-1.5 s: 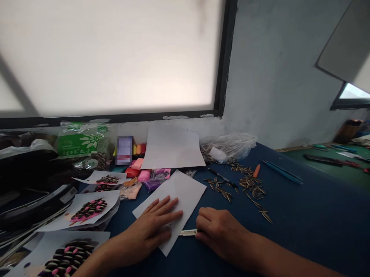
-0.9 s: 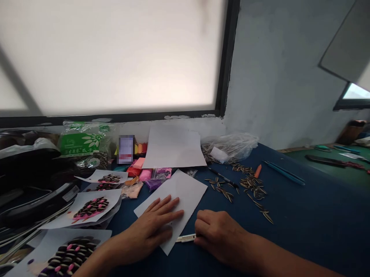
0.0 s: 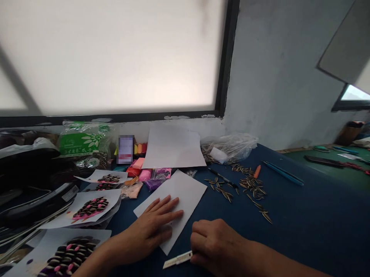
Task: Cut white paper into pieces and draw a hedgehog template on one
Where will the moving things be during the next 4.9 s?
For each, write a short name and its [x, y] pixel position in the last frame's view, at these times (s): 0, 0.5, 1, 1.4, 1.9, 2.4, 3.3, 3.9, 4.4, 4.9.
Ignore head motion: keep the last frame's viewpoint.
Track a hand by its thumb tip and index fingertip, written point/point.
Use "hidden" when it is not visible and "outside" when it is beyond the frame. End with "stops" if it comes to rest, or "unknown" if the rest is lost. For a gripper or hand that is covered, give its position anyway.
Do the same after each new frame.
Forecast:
slim silver utility knife: [184, 258] [219, 199] [231, 204] [243, 209] stops
white paper sheet, folded: [173, 208] [173, 206] [170, 208] [176, 210] [203, 190] [211, 195] [226, 205] [229, 212] [207, 212] [185, 212]
white paper half sheet: hidden hidden hidden [180, 219] [181, 225] [184, 219] [179, 220] [160, 177] stops
left hand: [169, 231]/[185, 211] [164, 230]/[181, 218] [156, 203]/[154, 187] [165, 196]/[160, 184] [166, 206]/[161, 202] [167, 203]/[164, 198] [170, 200]/[167, 201] [149, 174]/[148, 165] [203, 212]/[207, 208] [177, 197]/[179, 197]
right hand: [191, 257]/[198, 257] [222, 198]/[224, 204] [224, 198]/[222, 197] [197, 249]/[190, 210] [219, 194]/[208, 186] unknown

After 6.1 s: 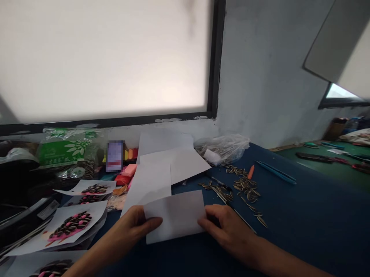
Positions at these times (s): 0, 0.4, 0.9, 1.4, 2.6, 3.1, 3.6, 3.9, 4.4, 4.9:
white paper sheet, folded: [175, 217] [174, 220] [177, 217] [177, 232] [185, 222] [180, 225] [193, 246] [189, 244] [189, 245] [182, 244]
left hand: [165, 217]/[163, 227] [166, 216]/[164, 223] [171, 209]/[175, 198] [167, 218]/[168, 217] [179, 206]/[177, 224] [180, 208]/[173, 224] [182, 234]/[174, 248] [175, 225]/[169, 235] [182, 227]/[190, 225] outside/[203, 224]
right hand: [198, 217]/[201, 228] [194, 238]/[185, 220] [191, 240]/[184, 218] [191, 239]/[187, 225] [202, 198]/[193, 201] [203, 194]/[202, 200] [195, 215]/[201, 222] [199, 209]/[207, 220] [200, 216]/[204, 227] [201, 217]/[203, 226]

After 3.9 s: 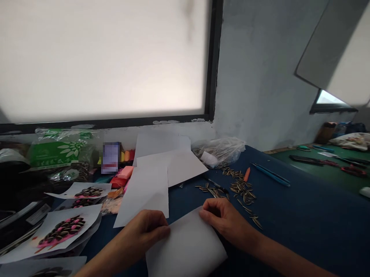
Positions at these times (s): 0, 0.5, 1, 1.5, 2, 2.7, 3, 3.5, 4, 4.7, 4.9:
white paper sheet, folded: [186, 248] [186, 249] [178, 248] [179, 248] [181, 242] [173, 230] [173, 241] [173, 245] stops
left hand: [172, 229]/[166, 239] [179, 231]/[187, 228] outside/[200, 227] [193, 264]/[191, 219] [170, 218]/[169, 229] [167, 219]/[159, 224] [158, 242]/[161, 234] [178, 249]/[187, 217] outside/[191, 220] outside/[189, 218] outside/[188, 219]
right hand: [196, 212]/[204, 223] [197, 219]/[201, 230] [198, 219]/[200, 229] [198, 219]/[199, 227] [198, 209]/[200, 222] [194, 215]/[199, 217] [195, 219]/[194, 217] [190, 220]/[186, 216] [196, 224]/[191, 224] unknown

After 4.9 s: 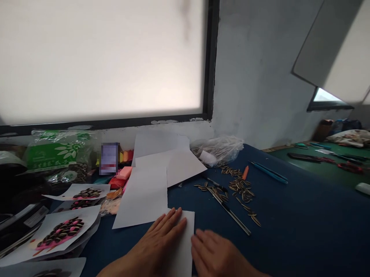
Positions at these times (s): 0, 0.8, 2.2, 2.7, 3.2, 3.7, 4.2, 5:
slim silver utility knife: [231, 214] [231, 214] [231, 214] [217, 205] [210, 205] [207, 212] [200, 213] [198, 224]
white paper sheet, folded: [172, 245] [165, 238] [172, 247] [155, 245] [162, 244] [165, 245] [164, 244] [152, 241]
white paper half sheet: [144, 195] [145, 194] [152, 178] stops
left hand: outside/[188, 219] [134, 228]/[158, 203] [161, 233]/[161, 228] [157, 215]/[166, 215] [162, 233]/[155, 229] [165, 217]/[161, 227] [162, 211]/[169, 217] [174, 234]/[184, 217]
right hand: [188, 263]/[186, 250] [191, 238]/[184, 218] [191, 243]/[197, 233] [226, 210]/[220, 207] [215, 210]/[213, 215] [212, 215]/[210, 220] [207, 214]/[204, 220] [205, 219]/[202, 227]

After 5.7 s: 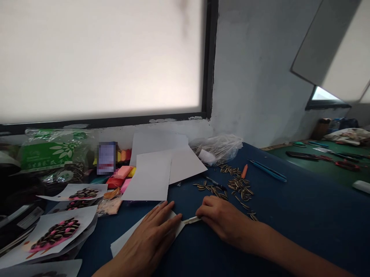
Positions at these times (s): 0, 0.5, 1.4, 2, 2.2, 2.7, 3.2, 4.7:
slim silver utility knife: [194, 219] [195, 218] [193, 216] [192, 218] [191, 218] [190, 223] [186, 229] [171, 256]
right hand: [202, 215]/[197, 221] [202, 213]/[196, 219] [200, 215]/[194, 217] [198, 216]/[192, 218] [198, 215]/[192, 218] [196, 220]/[190, 222] [194, 224]/[188, 230] [181, 249]/[177, 259]

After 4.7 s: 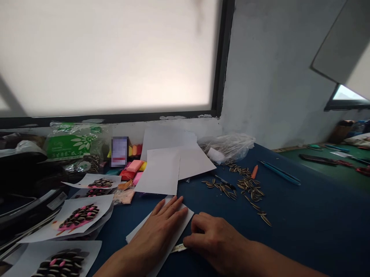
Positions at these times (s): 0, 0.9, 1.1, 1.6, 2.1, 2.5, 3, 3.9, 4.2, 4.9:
slim silver utility knife: [182, 247] [173, 260] [173, 262] [170, 267] outside [204, 207] [208, 206] hidden hidden [224, 210]
white paper sheet, folded: [160, 232] [160, 234] [161, 234] [160, 234] [160, 234] [160, 236] [162, 235] [179, 216] [183, 225] [183, 230]
left hand: [176, 226]/[189, 210] [180, 231]/[190, 211] [180, 231]/[191, 211] [179, 234]/[188, 211] [176, 225]/[189, 210] [165, 227]/[179, 223] [163, 221]/[158, 212] [167, 217]/[190, 212] [162, 244]/[189, 231] [177, 204]/[173, 209]
right hand: [191, 242]/[187, 251] [183, 259]/[178, 263] [183, 260]/[177, 264] [179, 271]/[173, 266] outside [215, 207]/[209, 212] [220, 206]/[214, 210] [204, 212]/[192, 206] [206, 208]/[197, 204] [197, 228]/[208, 236]

